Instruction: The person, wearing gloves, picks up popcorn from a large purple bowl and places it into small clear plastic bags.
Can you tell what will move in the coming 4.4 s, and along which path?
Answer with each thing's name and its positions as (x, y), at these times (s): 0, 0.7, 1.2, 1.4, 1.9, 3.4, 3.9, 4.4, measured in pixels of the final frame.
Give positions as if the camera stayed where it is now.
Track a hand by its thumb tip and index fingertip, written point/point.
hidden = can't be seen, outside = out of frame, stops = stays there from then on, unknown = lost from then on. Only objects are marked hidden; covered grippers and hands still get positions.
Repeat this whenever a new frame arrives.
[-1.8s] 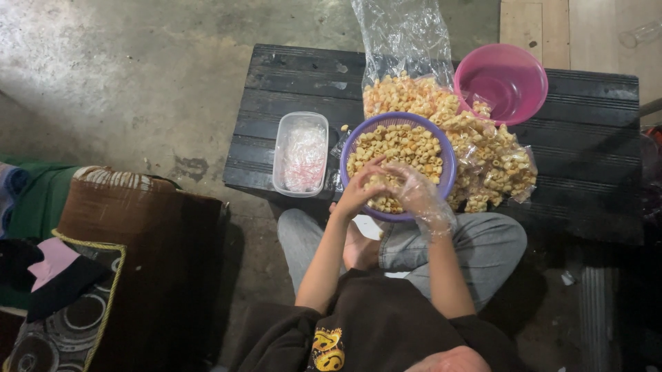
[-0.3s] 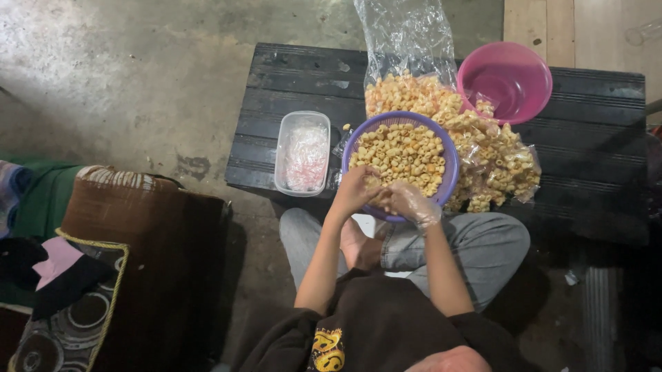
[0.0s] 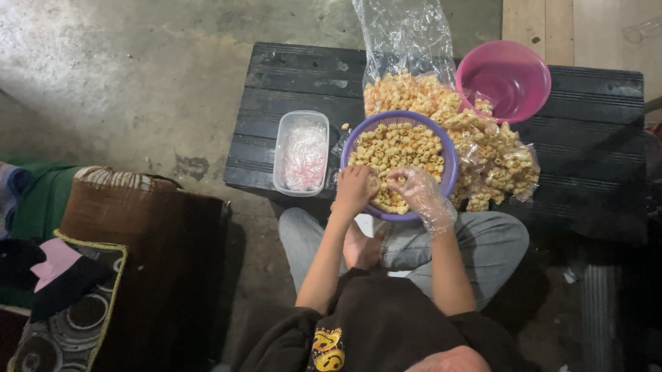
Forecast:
small clear plastic bag: (368, 186) (376, 185) (376, 189) (381, 186) (382, 186) (368, 186) (374, 186) (387, 190)
left hand: (377, 191)/(373, 174) (393, 188)/(388, 167) (381, 179)/(385, 165) (390, 195)/(387, 175) (390, 196)/(387, 172) (377, 186)/(370, 167) (384, 193)/(378, 166) (391, 201)/(388, 169)
right hand: (384, 187)/(390, 179) (393, 202)/(385, 198) (404, 191)/(383, 190) (395, 192)/(391, 179) (378, 190)/(384, 178) (383, 206)/(387, 202) (389, 181)/(388, 181) (389, 181)/(384, 179)

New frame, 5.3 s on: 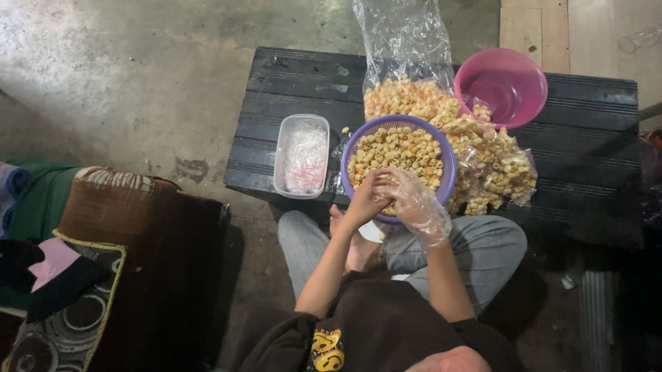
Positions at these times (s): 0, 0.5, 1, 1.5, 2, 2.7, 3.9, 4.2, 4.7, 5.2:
small clear plastic bag: (385, 192) (386, 192) (392, 194) (395, 196) (391, 198) (390, 201) (460, 166) (471, 167) stops
left hand: (394, 200)/(391, 171) (392, 195)/(388, 171) (380, 180)/(397, 173) (391, 191)/(387, 184) (387, 189)/(384, 187) (385, 192)/(387, 190) (376, 188)/(366, 167) (368, 186)/(357, 168) (319, 180)/(308, 166) (311, 171)/(310, 165)
right hand: (397, 197)/(382, 182) (402, 192)/(385, 183) (387, 187)/(392, 175) (392, 183)/(396, 179) (395, 187)/(398, 186) (388, 192)/(391, 191) (435, 154)/(447, 143) (417, 174)/(419, 166) (402, 181)/(398, 178) (401, 185)/(397, 182)

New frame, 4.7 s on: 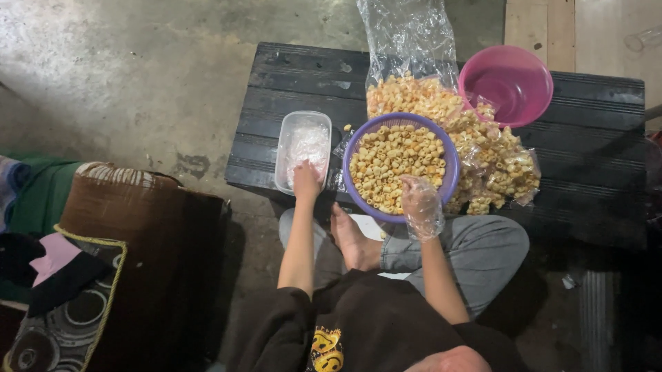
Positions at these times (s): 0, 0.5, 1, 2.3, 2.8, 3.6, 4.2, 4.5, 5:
small clear plastic bag: hidden hidden (303, 171) (381, 183) (380, 183) (394, 201) (390, 205) (369, 191) (364, 199)
left hand: (320, 178)/(308, 164) (311, 169)/(310, 163) (297, 161)/(298, 157) (383, 191)/(382, 184) (387, 197)/(386, 189) (392, 215)/(398, 185) (390, 218)/(395, 190) (384, 202)/(372, 172) (360, 183)/(362, 167)
right hand: (403, 180)/(399, 178) (403, 185)/(398, 182) (402, 184)/(397, 181) (380, 197)/(384, 187) (384, 195)/(388, 192) (399, 189)/(392, 189) (393, 199)/(389, 192) (417, 161)/(429, 143) (383, 186)/(384, 182)

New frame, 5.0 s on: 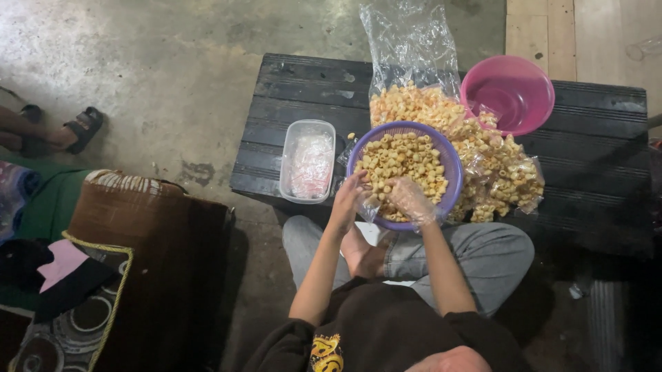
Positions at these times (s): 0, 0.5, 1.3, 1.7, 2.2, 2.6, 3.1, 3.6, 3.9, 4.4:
small clear plastic bag: (367, 203) (375, 195) (387, 188) (387, 191) (374, 194) (373, 194) (388, 194) (385, 193) (379, 195) (374, 195)
left hand: (363, 187)/(365, 170) (387, 197)/(379, 189) (393, 193)/(384, 180) (392, 194)/(386, 178) (369, 170)/(365, 160) (381, 187)/(372, 180) (392, 204)/(383, 184) (392, 194)/(388, 182) (385, 183)/(382, 176) (385, 188)/(375, 185)
right hand: (386, 190)/(387, 186) (397, 181)/(395, 173) (396, 186)/(393, 173) (391, 185)/(396, 184) (381, 212)/(392, 208) (392, 206)/(387, 198) (380, 201)/(384, 182) (390, 188)/(393, 179) (399, 204)/(398, 205) (391, 208)/(393, 203)

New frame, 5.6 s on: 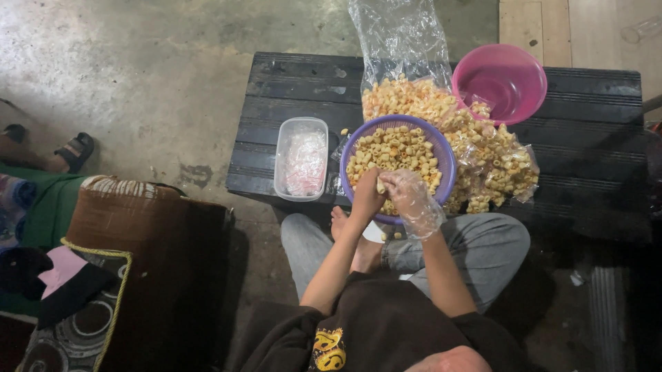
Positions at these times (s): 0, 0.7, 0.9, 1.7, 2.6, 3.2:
small clear plastic bag: (382, 188) (387, 190) (385, 189) (389, 191) (390, 195) (392, 197)
left hand: (389, 190)/(386, 174) (389, 194)/(390, 176) (392, 189)/(389, 178) (391, 180)/(386, 171) (384, 178)/(384, 173) (388, 184)/(387, 183)
right hand: (380, 181)/(382, 179) (394, 192)/(388, 185) (391, 184)/(394, 180) (380, 193)/(386, 181) (380, 186)/(384, 182) (396, 181)/(395, 185)

